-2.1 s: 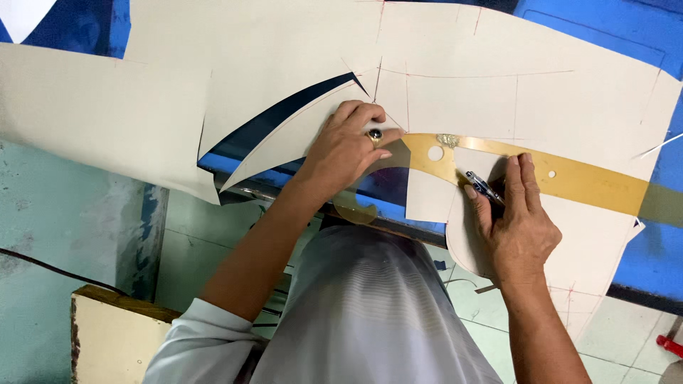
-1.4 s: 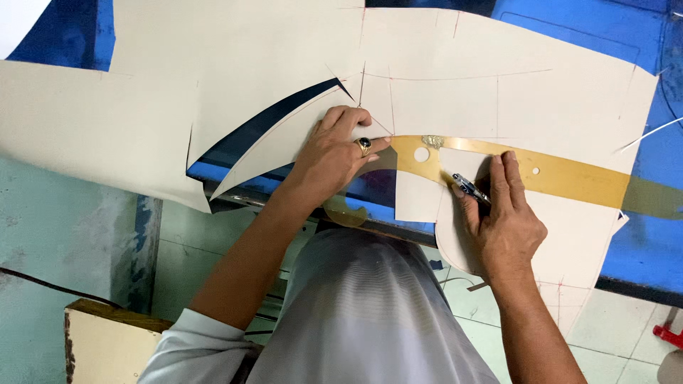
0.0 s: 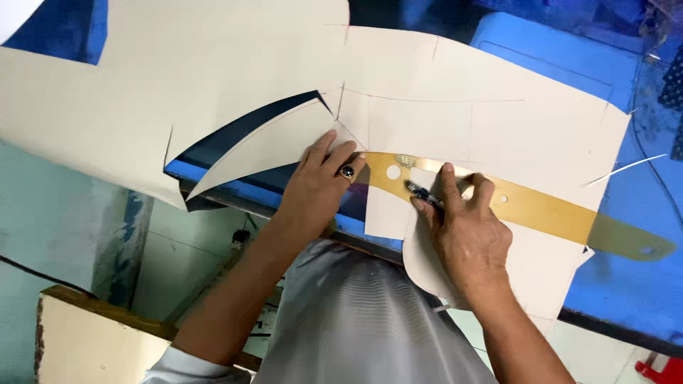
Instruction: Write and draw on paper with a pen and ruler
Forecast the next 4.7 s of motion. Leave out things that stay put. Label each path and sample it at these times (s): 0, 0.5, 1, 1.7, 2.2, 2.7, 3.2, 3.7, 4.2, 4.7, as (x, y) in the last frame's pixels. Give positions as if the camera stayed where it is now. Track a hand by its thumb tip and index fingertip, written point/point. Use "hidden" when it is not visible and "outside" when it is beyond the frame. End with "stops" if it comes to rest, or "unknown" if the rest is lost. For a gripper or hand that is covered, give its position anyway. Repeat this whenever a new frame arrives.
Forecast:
yellow French curve ruler: (498, 196) (497, 188) (476, 170) (464, 165) (460, 166) (460, 163) (453, 162) (454, 163) (454, 165) (457, 167)
black and silver pen: (426, 195) (426, 195) (414, 192) (400, 185) (397, 186) (396, 185) (389, 183) stops
left hand: (351, 175)/(366, 158) (350, 172)/(365, 151) (339, 162)/(355, 148) (349, 174)/(362, 153) (348, 174)/(362, 157) (349, 172)/(360, 157) (349, 170)/(362, 156) (352, 176)/(362, 160) (352, 168)/(362, 159) (350, 171)/(361, 163)
right hand: (418, 201)/(448, 171) (416, 199)/(447, 168) (405, 197)/(435, 162) (393, 191)/(419, 155) (388, 192)/(416, 155) (391, 189)/(417, 154) (385, 188)/(409, 153) stops

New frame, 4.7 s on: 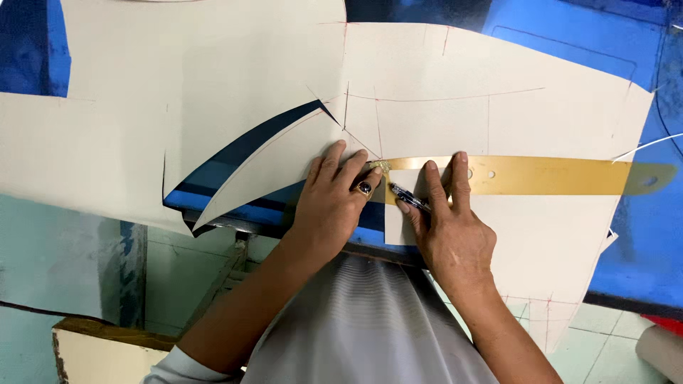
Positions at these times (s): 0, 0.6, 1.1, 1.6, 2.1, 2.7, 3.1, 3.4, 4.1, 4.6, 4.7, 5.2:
yellow French curve ruler: (481, 174) (479, 171) (468, 172) (470, 173) (479, 177) (477, 180) (475, 181) stops
black and silver pen: (411, 198) (411, 196) (401, 197) (401, 202) (416, 215) (411, 220) (413, 216) (406, 220) (401, 212) stops
right hand: (403, 202)/(431, 165) (404, 206)/(427, 165) (394, 202)/(420, 166) (390, 212)/(421, 169) (418, 224)/(431, 179) (420, 230)/(433, 186) (421, 225)/(433, 185) (417, 229)/(419, 177) (419, 224)/(414, 175) stops

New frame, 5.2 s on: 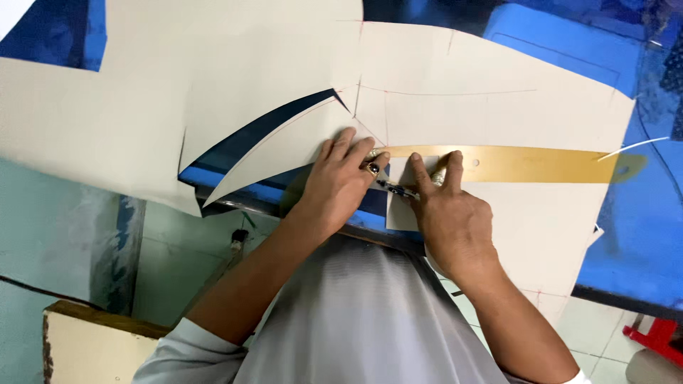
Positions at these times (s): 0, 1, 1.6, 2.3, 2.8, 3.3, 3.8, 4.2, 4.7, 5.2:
yellow French curve ruler: (470, 162) (474, 159) (471, 159) (471, 158) (470, 159) (465, 156) (500, 159) (488, 160) (506, 160) (463, 162)
black and silver pen: (401, 191) (428, 187) (427, 183) (429, 182) (429, 183) (460, 183) (463, 129) (448, 126) (465, 129) (559, 143)
right hand: (417, 203)/(419, 161) (411, 200)/(454, 158) (407, 199)/(451, 158) (407, 198)/(451, 155) (407, 198)/(451, 155) (431, 198)/(467, 151) (424, 116)/(430, 131) (400, 120)/(410, 132) (424, 127)/(430, 136) (508, 124)/(515, 148)

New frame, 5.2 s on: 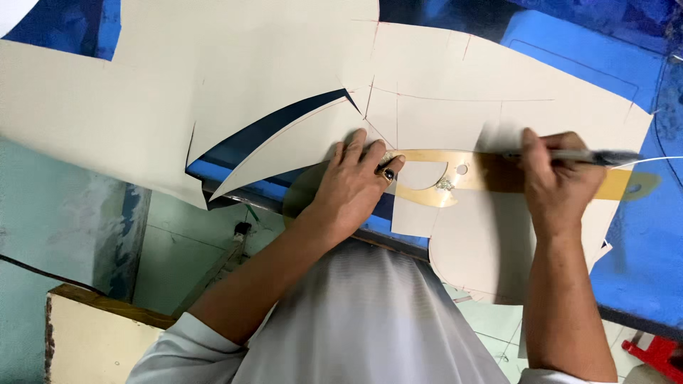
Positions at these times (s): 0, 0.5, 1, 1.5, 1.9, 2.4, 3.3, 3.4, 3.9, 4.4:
yellow French curve ruler: (475, 171) (475, 168) (475, 166) (476, 166) (479, 165) (480, 165) (433, 152) (465, 160) (480, 162) (479, 163)
black and silver pen: (576, 157) (482, 201) (484, 196) (484, 195) (482, 195) (544, 147) (487, 131) (521, 140) (567, 152) (609, 153)
left hand: (377, 182)/(399, 159) (386, 180)/(401, 159) (387, 176)/(401, 161) (418, 185)/(406, 162) (434, 183)/(433, 167) (442, 189)/(467, 164) (446, 195)/(451, 181) (446, 198)/(461, 173) (441, 196)/(481, 169) (439, 201)/(475, 168)
right hand: (524, 134)/(530, 159) (444, 194)/(480, 177) (452, 187)/(482, 174) (449, 187)/(482, 175) (446, 187)/(480, 177) (510, 131)/(487, 123) (440, 138)/(441, 139) (471, 136)/(475, 142) (521, 146)/(518, 152) (547, 145)/(544, 146)

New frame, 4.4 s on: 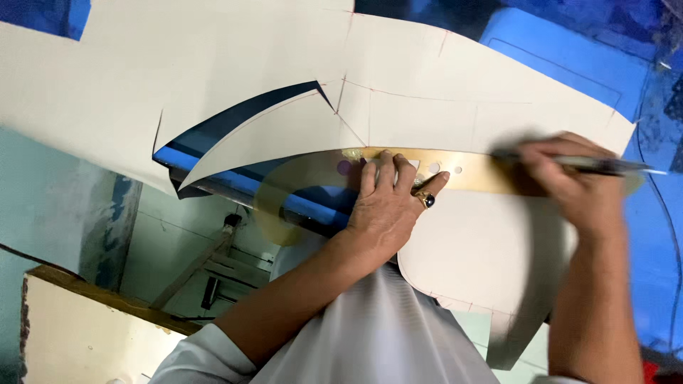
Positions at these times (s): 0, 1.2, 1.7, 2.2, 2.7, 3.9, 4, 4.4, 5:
yellow French curve ruler: (450, 167) (448, 171) (447, 180) (434, 169) (623, 119) (611, 121) (611, 121) (607, 121) (657, 131)
black and silver pen: (582, 163) (658, 179) (549, 178) (572, 204) (649, 203) (492, 216) (491, 218) (642, 196) (647, 234)
curved triangular cream paper piece: (275, 132) (275, 132) (275, 132) (275, 132) (293, 133) (287, 101) (274, 66) (276, 24) (238, 22)
left hand: (412, 204)/(446, 172) (398, 205)/(445, 177) (318, 205)/(278, 161) (293, 195)/(259, 164) (289, 165)/(262, 107) (246, 128)/(249, 110) (233, 87)/(227, 74) (266, 79)/(286, 53) (316, 67)/(329, 17)
right hand: (520, 152)/(518, 152) (593, 167)/(586, 162) (486, 214)/(519, 191) (506, 235)/(539, 212) (591, 189)/(649, 193) (439, 218)/(480, 201) (439, 218)/(479, 202) (567, 178)/(638, 188) (615, 192)/(658, 190)

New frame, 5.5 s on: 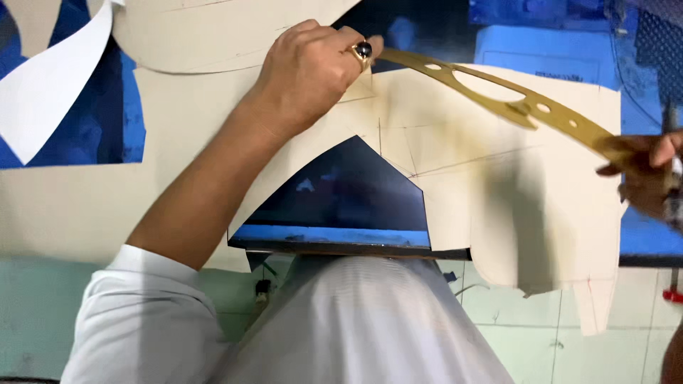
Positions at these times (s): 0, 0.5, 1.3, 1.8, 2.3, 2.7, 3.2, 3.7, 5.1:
yellow French curve ruler: (539, 112) (507, 89) (508, 69) (508, 74) (507, 73) (513, 73) (514, 75) (513, 76) (504, 81)
black and silver pen: (673, 176) (597, 77) (499, 117) (495, 121) (496, 120) (436, 145) (431, 140) stops
left hand: (350, 42)/(363, 42) (386, 51)/(360, 52) (368, 121)/(364, 116) (364, 125)/(358, 123) (366, 126)/(364, 121) stops
right hand: (645, 155)/(613, 137) (549, 73)/(575, 67) (456, 115)/(483, 124) (453, 118)/(485, 119) (455, 115)/(486, 117) (422, 138)/(442, 132) (396, 132)/(422, 136) (397, 133)/(422, 138) (408, 133)/(420, 138)

